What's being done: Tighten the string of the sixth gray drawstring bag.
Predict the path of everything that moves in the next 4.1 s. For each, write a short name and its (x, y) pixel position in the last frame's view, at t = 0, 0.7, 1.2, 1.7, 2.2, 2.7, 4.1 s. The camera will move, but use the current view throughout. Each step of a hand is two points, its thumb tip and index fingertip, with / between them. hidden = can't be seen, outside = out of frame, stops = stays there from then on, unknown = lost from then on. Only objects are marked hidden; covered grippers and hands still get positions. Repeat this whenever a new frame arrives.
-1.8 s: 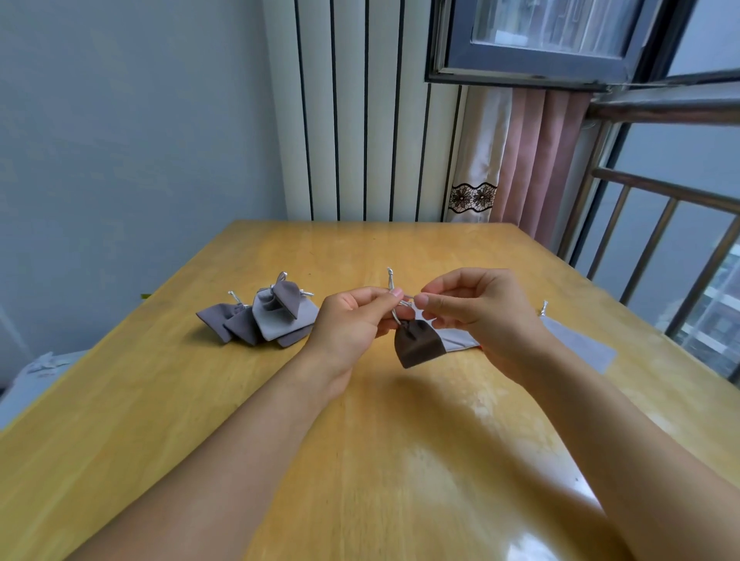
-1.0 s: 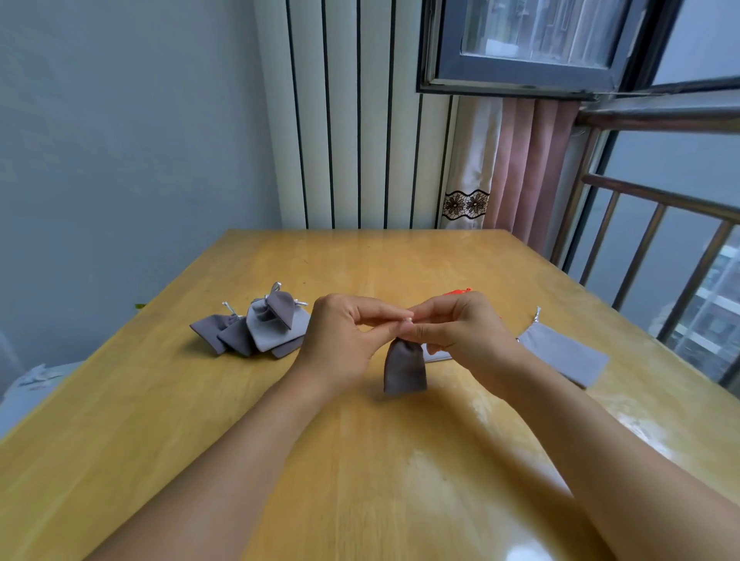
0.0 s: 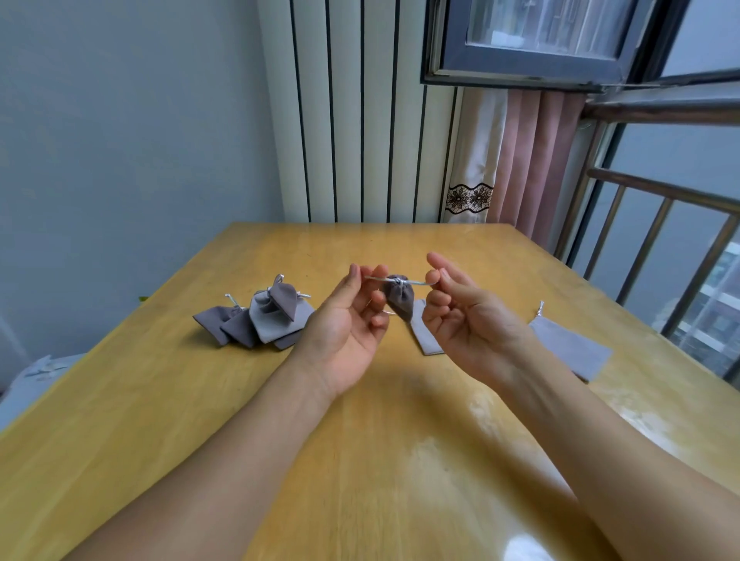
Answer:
small dark gray drawstring bag: (399, 297) (389, 337) (396, 338) (388, 344) (381, 353) (388, 352) (417, 362)
left hand: (363, 263)/(374, 271) (390, 295)/(388, 295) (399, 316)/(398, 330) (394, 295)/(399, 310) (398, 306)/(406, 320) (405, 310)/(409, 323) (414, 327)/(407, 297)
right hand: (433, 276)/(424, 256) (395, 336)/(408, 326) (406, 317)/(417, 334) (406, 312)/(406, 326) (409, 319)/(409, 315) stops

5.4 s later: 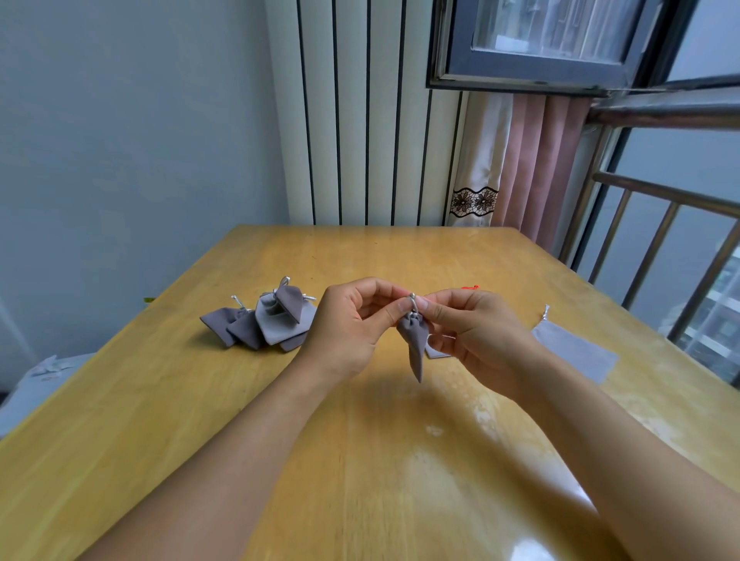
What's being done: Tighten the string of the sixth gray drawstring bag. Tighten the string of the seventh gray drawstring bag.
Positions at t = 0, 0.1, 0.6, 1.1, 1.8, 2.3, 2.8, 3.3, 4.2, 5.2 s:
small dark gray drawstring bag: (414, 340) (418, 342) (410, 346) (417, 344) (420, 351) (422, 359) (417, 351) (409, 321) (418, 322) (308, 307)
left hand: (409, 302)/(413, 298) (413, 305)/(415, 302) (407, 302)/(410, 299) (404, 303)/(411, 294) (414, 313)/(419, 303) (417, 317)/(421, 310) (415, 304)/(417, 306) (392, 289)/(395, 296) (397, 289)/(405, 307) (314, 319)/(304, 302)
right hand: (414, 304)/(414, 315) (413, 305)/(412, 318) (413, 314)/(410, 316) (416, 307)/(395, 316) (414, 294)/(415, 325) (415, 309)/(411, 320) (415, 304)/(406, 312) (422, 296)/(424, 298) (430, 288)/(430, 304) (483, 326)/(494, 322)

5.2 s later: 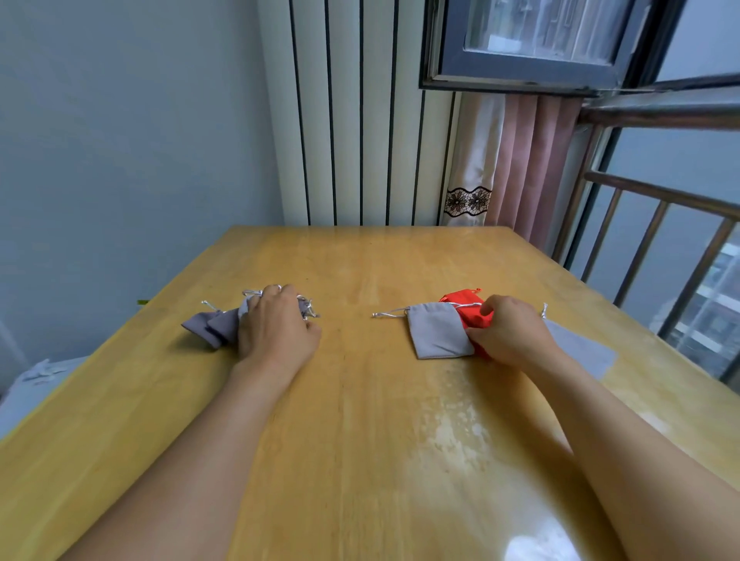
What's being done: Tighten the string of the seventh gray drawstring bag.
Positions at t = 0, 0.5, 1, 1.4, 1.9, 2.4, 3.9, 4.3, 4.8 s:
small dark gray drawstring bag: (303, 308) (288, 317) stops
light gray drawstring bag: (580, 348) (580, 348) (547, 355) (432, 308) (436, 337) (401, 322) (407, 335) (417, 357) (402, 351)
left hand: (309, 320)/(299, 303) (435, 377)/(429, 330) (429, 377)/(420, 337) (448, 332)/(434, 313) (386, 285)/(406, 291) (305, 272)/(357, 279) (399, 292)/(412, 306) (431, 315)/(434, 323) (387, 294)/(405, 304)
right hand: (477, 325)/(488, 320) (479, 325)/(470, 299) (503, 341)/(534, 346) (437, 289)/(435, 289) (426, 288)/(410, 299) (472, 270)/(438, 276) (407, 306)/(396, 310) (412, 299)/(408, 310) (423, 308)/(410, 292)

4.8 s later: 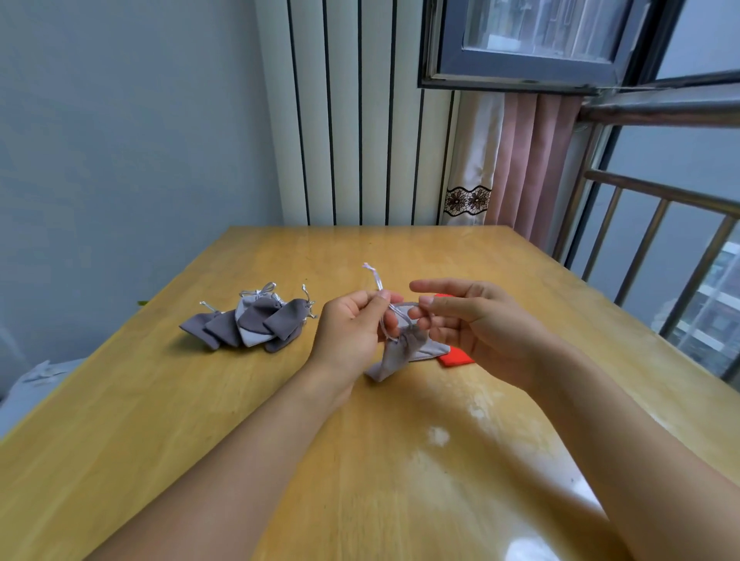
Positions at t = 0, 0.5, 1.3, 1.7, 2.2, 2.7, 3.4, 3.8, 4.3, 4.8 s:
light gray drawstring bag: (395, 353) (401, 352) (403, 364) (407, 338) (408, 276) (410, 373) (405, 315) (398, 344) (390, 357) (410, 374)
left hand: (386, 294)/(404, 304) (415, 311)/(415, 302) (426, 322)/(434, 315) (405, 280)/(413, 281) (364, 263)/(372, 285) (393, 336)/(384, 345) (409, 299)/(422, 324) (407, 304)/(405, 330) (394, 291)/(414, 316) (414, 312)/(426, 331)
right hand: (422, 307)/(409, 292) (402, 319)/(423, 337) (412, 299)/(403, 305) (429, 282)/(413, 270) (449, 289)/(447, 281) (400, 347)/(416, 352) (403, 322)/(420, 345) (414, 322)/(422, 344) (416, 314)/(423, 337) (413, 321)/(416, 323)

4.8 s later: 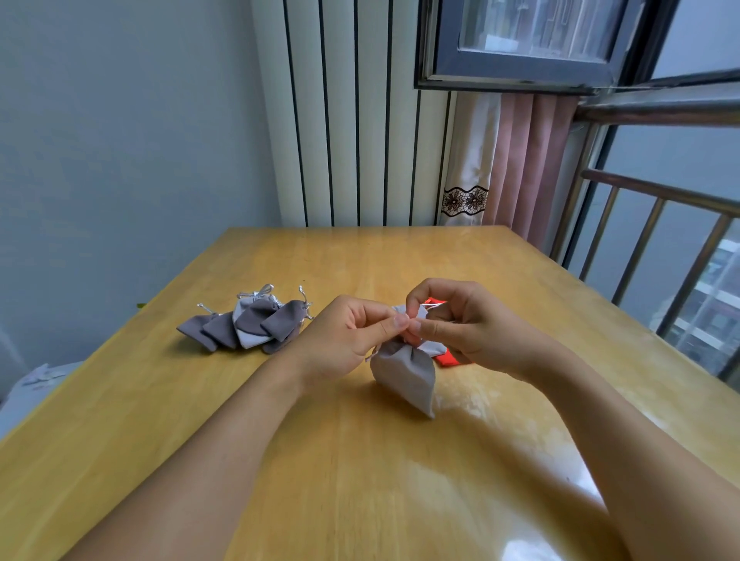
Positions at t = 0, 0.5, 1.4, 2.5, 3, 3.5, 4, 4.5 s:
light gray drawstring bag: (406, 375) (393, 364) (395, 374) (402, 354) (401, 355) (406, 359) (400, 367) (414, 368)
left hand: (409, 313)/(422, 332) (404, 308)/(416, 313) (405, 329)/(417, 322) (403, 301)/(402, 289) (398, 305)/(403, 296) (403, 318)/(404, 306) (408, 317)/(401, 306) (409, 328)/(409, 313)
right hand: (409, 322)/(412, 324) (415, 305)/(424, 315) (402, 331)/(400, 325) (406, 311)/(407, 317) (402, 320)/(399, 320) (406, 330)/(403, 332) (402, 313)/(408, 339) (410, 308)/(414, 324)

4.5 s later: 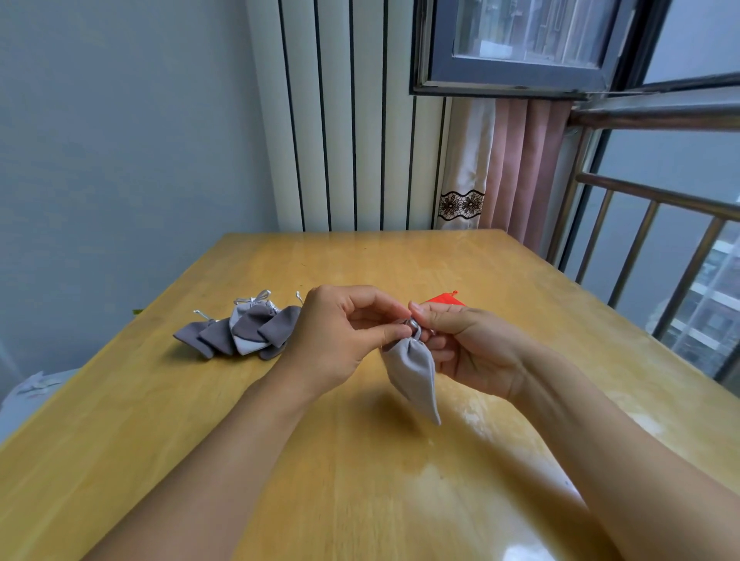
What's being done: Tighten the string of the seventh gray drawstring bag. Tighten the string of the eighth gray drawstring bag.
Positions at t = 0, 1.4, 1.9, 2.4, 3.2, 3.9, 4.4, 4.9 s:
light gray drawstring bag: (412, 372) (402, 334) (399, 310) (395, 328) (290, 305) (288, 317) (285, 327) (285, 327)
light gray drawstring bag: (422, 349) (422, 349) (422, 349) (422, 349) (403, 337) (382, 302) (390, 320) (381, 322)
left hand: (406, 333)/(406, 318) (371, 292)/(374, 298) (374, 297)/(377, 301) (384, 296)/(382, 283) (303, 313)/(287, 309) (375, 276)/(377, 280) (349, 274)/(379, 282) (318, 270)/(333, 275)
right hand: (407, 313)/(411, 329) (422, 286)/(432, 306) (420, 286)/(429, 304) (427, 280)/(428, 297) (412, 342)/(435, 347) (401, 306)/(391, 296) (439, 265)/(413, 269) (454, 263)/(435, 274)

